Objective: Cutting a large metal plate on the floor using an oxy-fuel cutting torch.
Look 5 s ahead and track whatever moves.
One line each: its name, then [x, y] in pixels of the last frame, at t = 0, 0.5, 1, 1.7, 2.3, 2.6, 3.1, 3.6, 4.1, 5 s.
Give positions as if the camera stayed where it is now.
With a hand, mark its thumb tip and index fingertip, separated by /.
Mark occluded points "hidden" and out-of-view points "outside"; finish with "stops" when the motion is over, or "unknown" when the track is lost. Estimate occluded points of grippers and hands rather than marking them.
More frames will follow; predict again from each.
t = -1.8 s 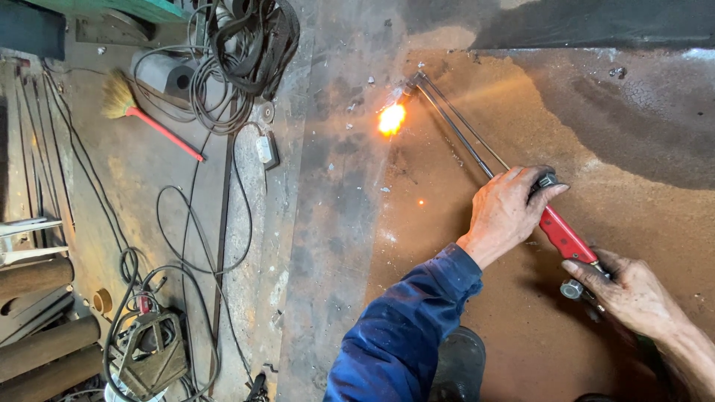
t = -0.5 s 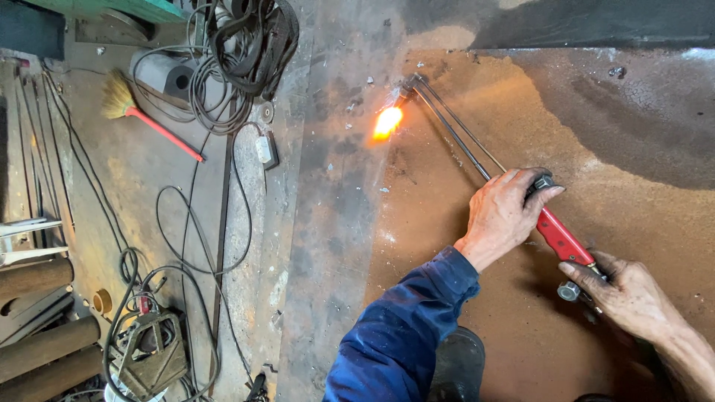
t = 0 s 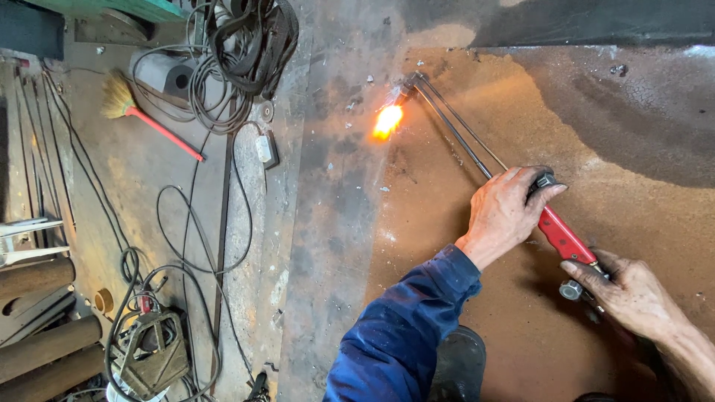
right hand: [565, 266]/[575, 258] [565, 266]/[574, 257] [565, 267]/[575, 260] [567, 267]/[574, 264] [570, 270]/[577, 262] [569, 269]/[575, 264] [572, 271]/[578, 261] [575, 274]/[581, 265] stops

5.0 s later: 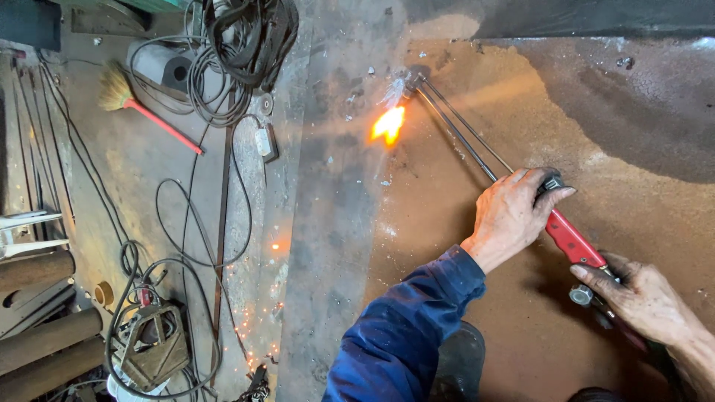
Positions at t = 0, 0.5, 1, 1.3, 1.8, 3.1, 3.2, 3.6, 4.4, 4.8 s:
oxy-fuel cutting torch with red handle: [556, 224] [555, 227] [554, 227] [553, 227] [553, 228] [557, 230] [558, 230] [552, 256] [559, 337] [579, 379]
left hand: [569, 194]/[555, 181] [565, 199]/[553, 184] [564, 198]/[552, 183] [565, 200]/[551, 183] [565, 199]/[551, 183] [571, 201]/[555, 186] [571, 201]/[555, 187] [552, 229]/[535, 207] outside outside
right hand: [579, 273]/[583, 259] [575, 276]/[582, 264] [574, 276]/[581, 262] [574, 277]/[580, 261] [574, 276]/[583, 261] [580, 280]/[586, 269] [578, 278]/[586, 268] [576, 306]/[584, 303] [607, 397]/[611, 386] outside

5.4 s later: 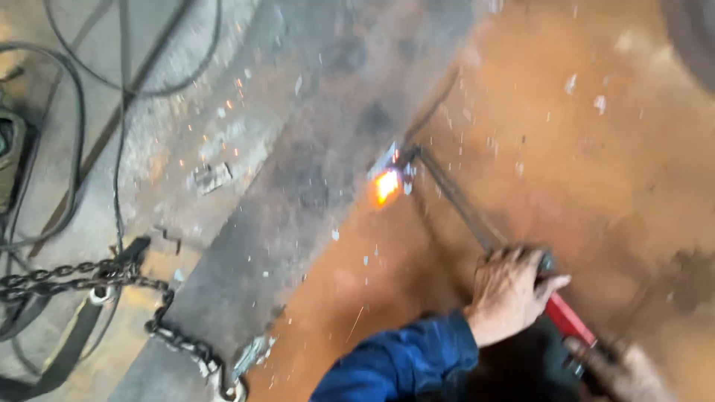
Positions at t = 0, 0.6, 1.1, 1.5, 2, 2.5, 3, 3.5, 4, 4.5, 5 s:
oxy-fuel cutting torch with red handle: [555, 306] [520, 266] stops
left hand: [563, 276]/[544, 246] [539, 244]/[523, 231] [541, 242]/[527, 225] [538, 242]/[524, 224] [539, 243]/[525, 224] [539, 243]/[529, 223] [539, 243]/[526, 225] [537, 242]/[525, 226] [539, 242]/[526, 229] stops
right hand: [578, 352]/[577, 329] [525, 301]/[517, 305] [524, 301]/[519, 308] [521, 301]/[520, 310] [522, 302]/[519, 307] [521, 301]/[518, 308] [523, 303]/[520, 308] [524, 301]/[524, 310] [524, 302]/[523, 310] [524, 301]/[521, 310] [525, 303]/[526, 313]

